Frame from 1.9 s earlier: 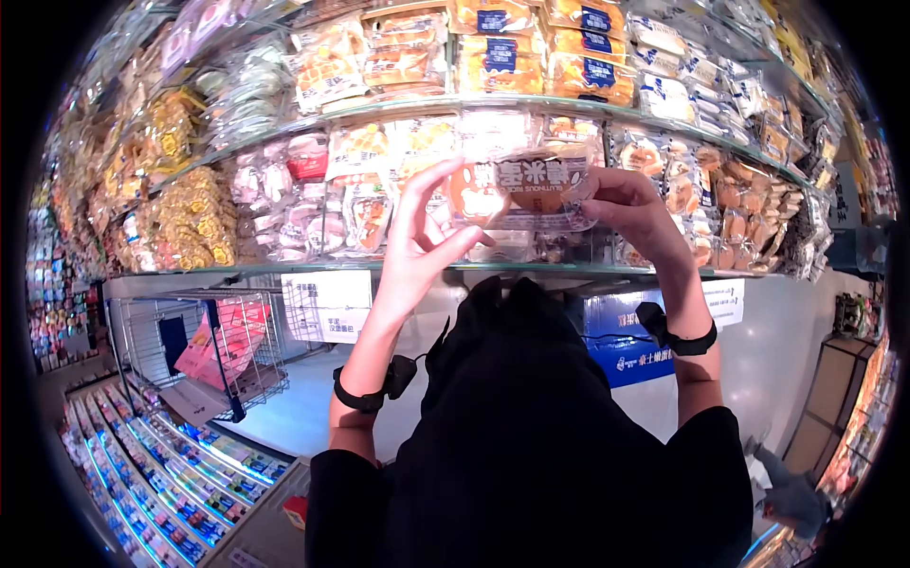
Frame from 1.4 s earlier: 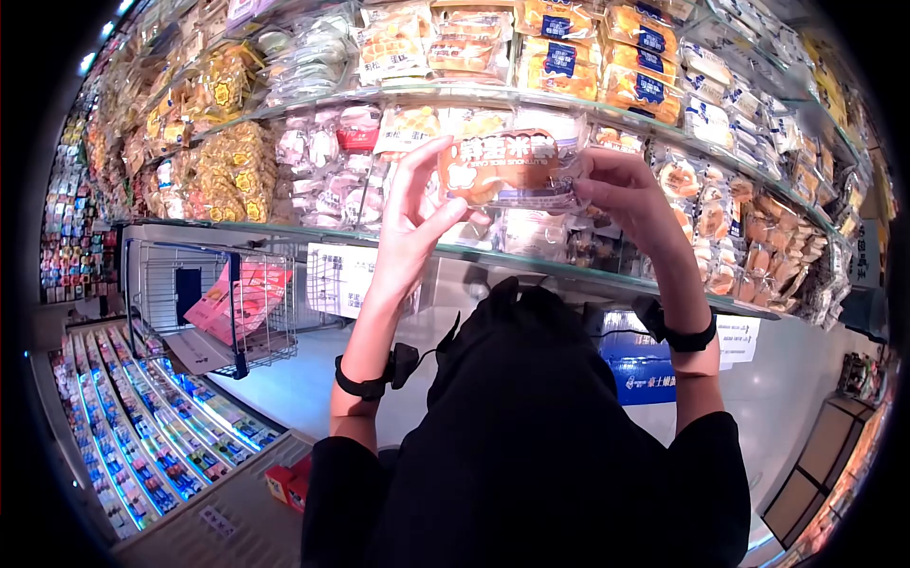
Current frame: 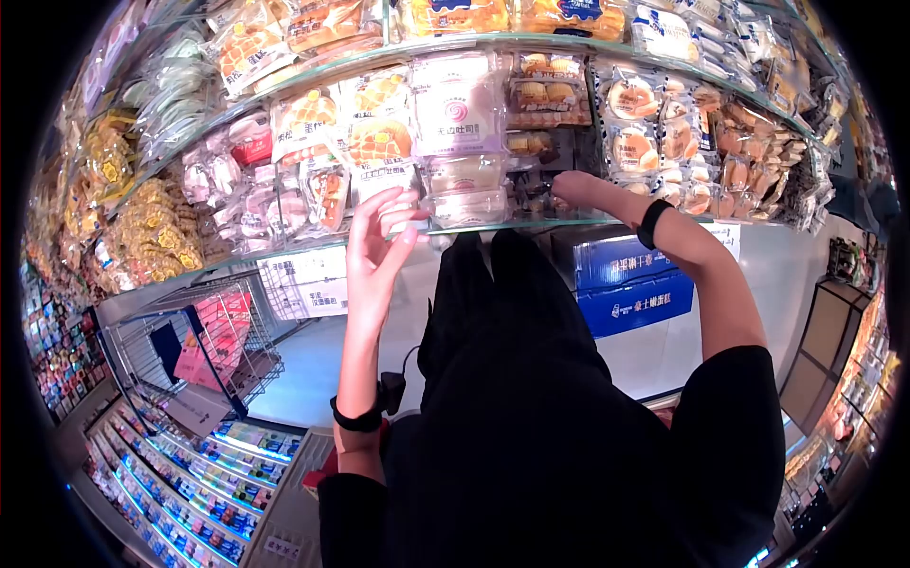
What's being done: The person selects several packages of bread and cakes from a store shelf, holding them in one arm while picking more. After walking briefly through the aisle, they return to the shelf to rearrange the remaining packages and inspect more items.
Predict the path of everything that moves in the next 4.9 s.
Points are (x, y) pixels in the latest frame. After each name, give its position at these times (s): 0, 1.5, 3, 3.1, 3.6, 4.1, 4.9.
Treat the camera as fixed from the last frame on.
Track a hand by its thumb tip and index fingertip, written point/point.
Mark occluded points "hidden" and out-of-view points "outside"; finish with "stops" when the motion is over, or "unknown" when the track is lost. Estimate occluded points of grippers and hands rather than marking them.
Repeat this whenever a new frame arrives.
clear and orange rice cake packet: hidden hidden (502, 224) (492, 235) (458, 231) (469, 225) (541, 191)
left hand: (412, 225)/(400, 185) (441, 211)/(436, 179) (443, 255)/(384, 164) (435, 265)/(368, 174) (400, 278)/(336, 188) (428, 268)/(362, 178) (424, 249)/(399, 203)
right hand: (569, 203)/(566, 195) (542, 205)/(540, 203) (626, 241)/(621, 249) (615, 262)/(613, 263) (569, 229)/(567, 233) (570, 205)/(576, 220) (565, 196)/(555, 186)

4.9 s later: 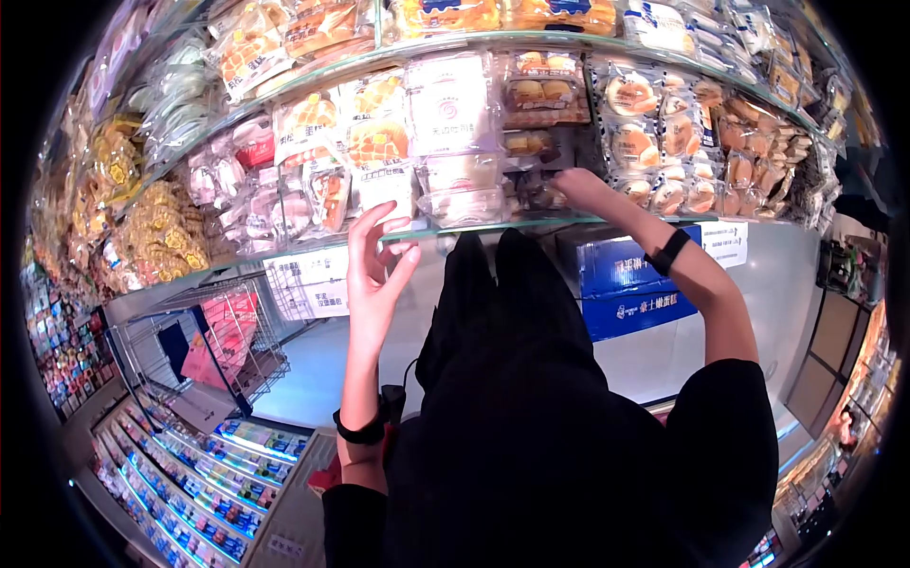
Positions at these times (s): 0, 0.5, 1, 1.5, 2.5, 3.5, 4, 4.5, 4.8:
left hand: (414, 246)/(389, 202) (444, 246)/(436, 213) (576, 213)/(572, 197) (577, 219)/(577, 206) (542, 198)/(544, 203) (546, 178)/(540, 187) (551, 181)/(543, 183) (558, 217)/(558, 207) (548, 220)/(550, 209)
right hand: (565, 195)/(555, 185) (580, 180)/(573, 172) (570, 182)/(561, 170) (563, 196)/(558, 188) (561, 206)/(554, 198) (529, 211)/(525, 206) (540, 194)/(536, 185) (539, 157)/(540, 148) (530, 159)/(538, 129)

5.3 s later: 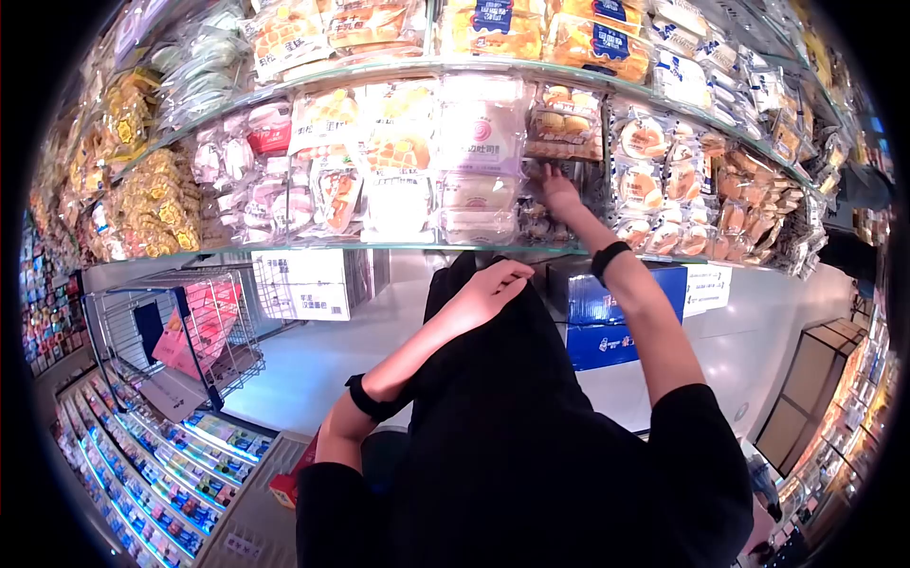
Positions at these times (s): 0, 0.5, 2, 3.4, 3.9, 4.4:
small clear-wrapped pastry packet: (540, 176) (557, 244) (373, 216) (415, 215) stops
white and lilac toast packet: (481, 128) (481, 128) (481, 128) (482, 123) (477, 112) (486, 110)
left hand: (523, 278)/(530, 269) (537, 299)/(536, 265) (394, 210)/(370, 181) (474, 164)/(463, 109) (474, 144)/(500, 104) (467, 131)/(504, 94)
right hand: (540, 194)/(547, 159) (555, 242)/(571, 223) (578, 176)/(579, 174) (507, 150)/(546, 119) (520, 125)/(538, 115) (499, 204)/(516, 158)

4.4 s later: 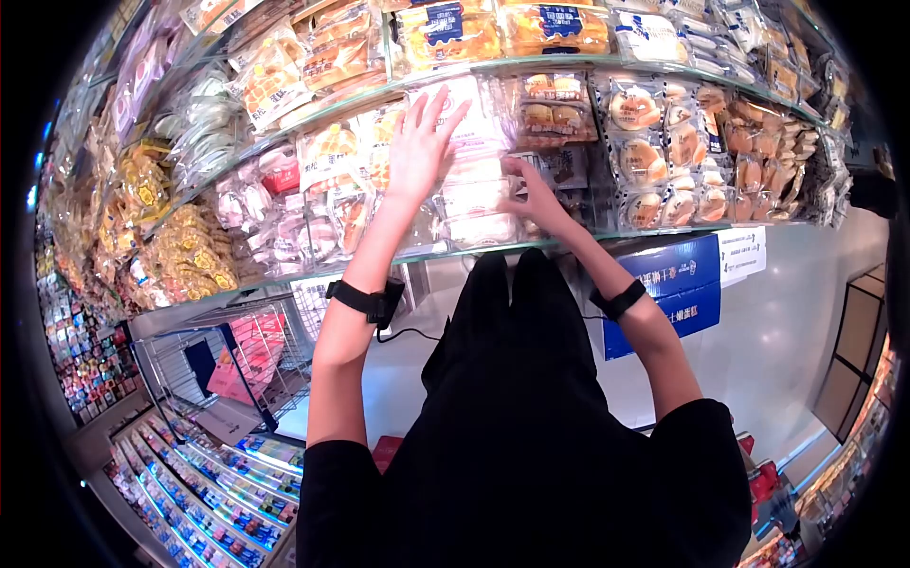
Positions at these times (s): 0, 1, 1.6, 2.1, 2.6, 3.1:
white and lilac toast packet: (481, 229) (481, 218) (542, 192) (559, 207) hidden hidden
white and lilac toast packet: (475, 193) (475, 193) (475, 193) (475, 193) (568, 198) (584, 198)
right hand: (496, 204)/(506, 156) (484, 238)/(448, 179) (560, 218)/(536, 171) (513, 181)/(524, 153) (588, 196)/(595, 185) (517, 198)/(509, 187)

